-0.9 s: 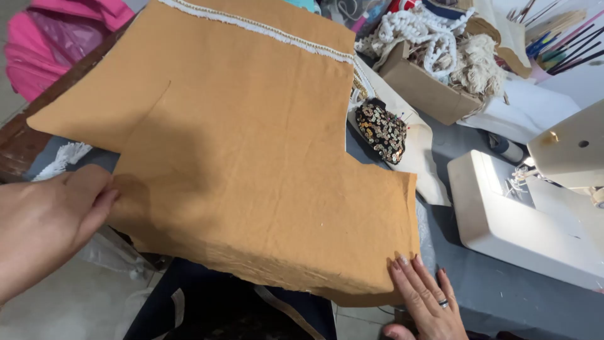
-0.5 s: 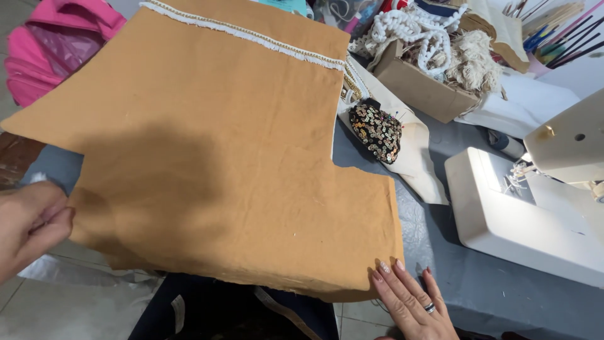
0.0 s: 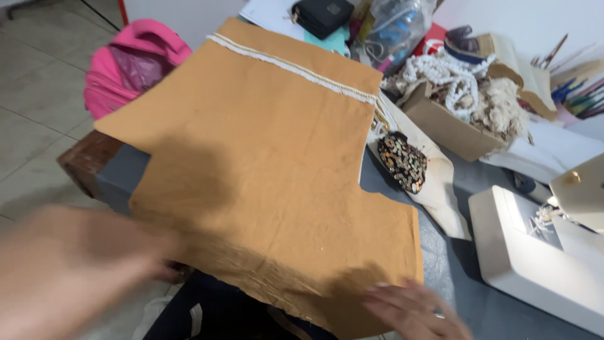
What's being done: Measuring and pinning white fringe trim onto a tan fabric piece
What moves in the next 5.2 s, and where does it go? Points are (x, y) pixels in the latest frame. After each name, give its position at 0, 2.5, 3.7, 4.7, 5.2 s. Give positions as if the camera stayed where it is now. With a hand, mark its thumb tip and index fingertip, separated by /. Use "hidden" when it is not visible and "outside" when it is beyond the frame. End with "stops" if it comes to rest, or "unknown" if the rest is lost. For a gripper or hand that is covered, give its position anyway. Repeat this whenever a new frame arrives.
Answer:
plain tan fabric piece: (278, 250) (278, 250) (278, 250) (277, 214) (268, 222)
white fringe trim strip: hidden (299, 226) (261, 224) (251, 189) (251, 189)
left hand: (171, 243)/(183, 284) (367, 111)/(364, 120) unknown
right hand: (392, 317)/(366, 298) (342, 239)/(333, 235) (445, 293)/(420, 282) (406, 196)/(407, 192) (423, 143)/(420, 137)

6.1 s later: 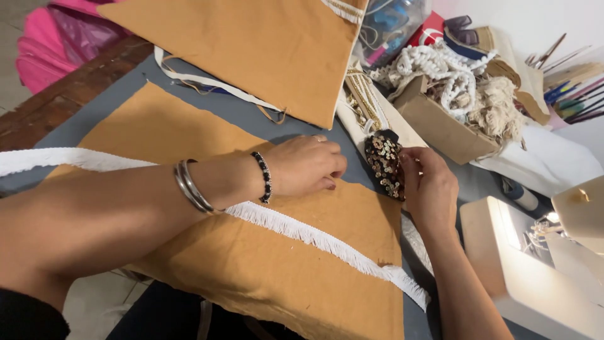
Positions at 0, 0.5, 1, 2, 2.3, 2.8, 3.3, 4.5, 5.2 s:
white and yellow measuring tape: (205, 319) (205, 319) (204, 339) (176, 293) (165, 252) (174, 231) (162, 252) (171, 229) (172, 229)
left hand: (331, 185)/(333, 175) (305, 259)/(275, 234) outside outside outside (157, 210)/(143, 160) (167, 213)/(167, 189) (194, 183)/(205, 140) (174, 199)/(192, 135)
right hand: (404, 158)/(405, 153) (398, 183)/(392, 175) (305, 303)/(300, 290) (222, 237)/(221, 235) (180, 177)/(173, 169) (188, 112)/(183, 101) (218, 132)/(209, 116) (216, 156)/(209, 128) (208, 159)/(196, 133)

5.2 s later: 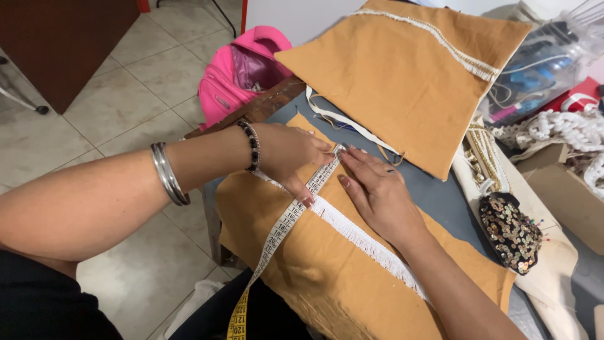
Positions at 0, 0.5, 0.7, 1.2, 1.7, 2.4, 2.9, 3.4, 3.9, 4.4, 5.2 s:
white and yellow measuring tape: (280, 229) (279, 228) (279, 228) (282, 222) (280, 221) (275, 228) (287, 228) (288, 223) (286, 229) (294, 230) (289, 228)
red-headed sewing pin: hidden hidden hidden hidden hidden (513, 218) (507, 211) (415, 231) (331, 182) stops
left hand: (310, 207)/(328, 158) (312, 205)/(327, 157) (310, 207)/(326, 159) (317, 197)/(334, 149) (312, 197)/(334, 151) (310, 199)/(336, 150) (313, 197)/(338, 148) (301, 196)/(314, 147) (299, 204)/(313, 155) (301, 192)/(321, 146) (305, 204)/(335, 148)
right hand: (342, 181)/(337, 159) (339, 197)/(335, 183) (337, 190)/(334, 173) (342, 178)/(339, 162) (387, 187)/(385, 158) (523, 226)/(522, 217) (522, 210)/(518, 215) (424, 233)/(423, 230) (340, 188)/(338, 182) stops

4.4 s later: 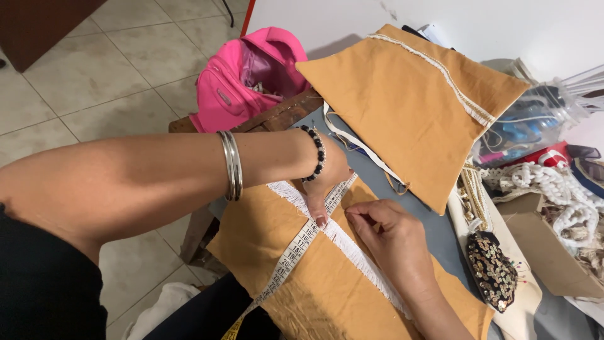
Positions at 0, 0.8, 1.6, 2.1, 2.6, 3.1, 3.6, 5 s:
white and yellow measuring tape: (294, 251) (292, 250) (293, 249) (293, 250) (292, 249) (289, 248) (290, 245) (308, 228)
left hand: (311, 214)/(330, 165) (316, 228)/(345, 171) (321, 232)/(354, 171) (319, 231)/(346, 174) (322, 231)/(346, 173) (320, 230)/(344, 173) (322, 229)/(346, 173) (389, 164)/(388, 158)
right hand: (351, 217)/(349, 212) (352, 219)/(349, 213) (349, 222)/(343, 215) (351, 219)/(348, 215) (350, 216)/(348, 213) (348, 214)/(346, 212) (348, 212)/(346, 210) (494, 242)/(495, 231)

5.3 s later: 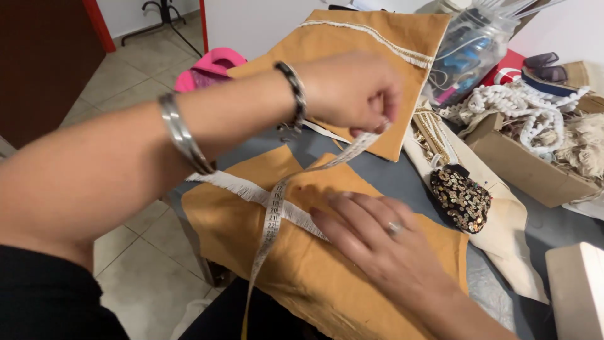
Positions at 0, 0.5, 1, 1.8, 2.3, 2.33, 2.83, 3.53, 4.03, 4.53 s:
tan fabric panel with sewn trim: (363, 47) (363, 47) (363, 47) (363, 47) (363, 47) (363, 47) (339, 108) (327, 114) stops
plain tan fabric piece: (316, 246) (320, 244) (326, 245) (302, 224) (287, 206) stops
white and yellow measuring tape: (274, 212) (223, 198) (178, 243) (186, 212) (294, 155) (293, 151) (285, 138) (345, 141) (324, 122) (323, 131)
left hand: (378, 125)/(381, 128) (238, 69)/(236, 79) (269, 145)/(256, 144) (266, 104)/(255, 114) outside outside (364, 1)/(357, 3) (386, 62)/(383, 56) (346, 91)/(349, 86) (330, 27)/(336, 24)
right hand: (338, 226)/(324, 213) (377, 220)/(370, 203) (415, 221)/(422, 218) (416, 217)/(420, 215) (356, 131)/(359, 111) (348, 135)/(352, 114) (348, 165)/(337, 157) (361, 83)/(360, 93) (378, 47)/(376, 67) (359, 74)/(353, 91)

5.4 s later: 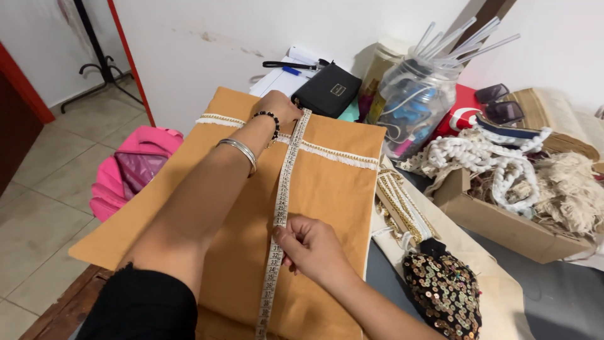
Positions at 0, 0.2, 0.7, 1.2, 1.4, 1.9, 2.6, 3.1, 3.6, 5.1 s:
tan fabric panel with sewn trim: (255, 212) (255, 212) (255, 212) (255, 212) (255, 212) (255, 212) (255, 212) (255, 212) (255, 212) (255, 195)
white and yellow measuring tape: (280, 217) (279, 220) (278, 216) (279, 214) (279, 215) (280, 217) (277, 217) (274, 219) (275, 223) outside
left hand: (300, 114)/(291, 117) (301, 113)/(294, 115) (302, 112)/(295, 113) (299, 112)/(296, 114) (296, 114)/(292, 116) (303, 112)/(294, 117) (299, 114)/(292, 120) (298, 114)/(290, 121) (301, 115)/(294, 117) (119, 279)/(119, 274)
right hand: (276, 230)/(286, 249) (274, 231)/(285, 250) (273, 228)/(280, 248) (275, 228)/(284, 247) (274, 229)/(284, 248) (275, 228)/(281, 246) (263, 234)/(285, 252) (264, 234)/(272, 193) (266, 234)/(273, 193) (338, 297)/(326, 276)

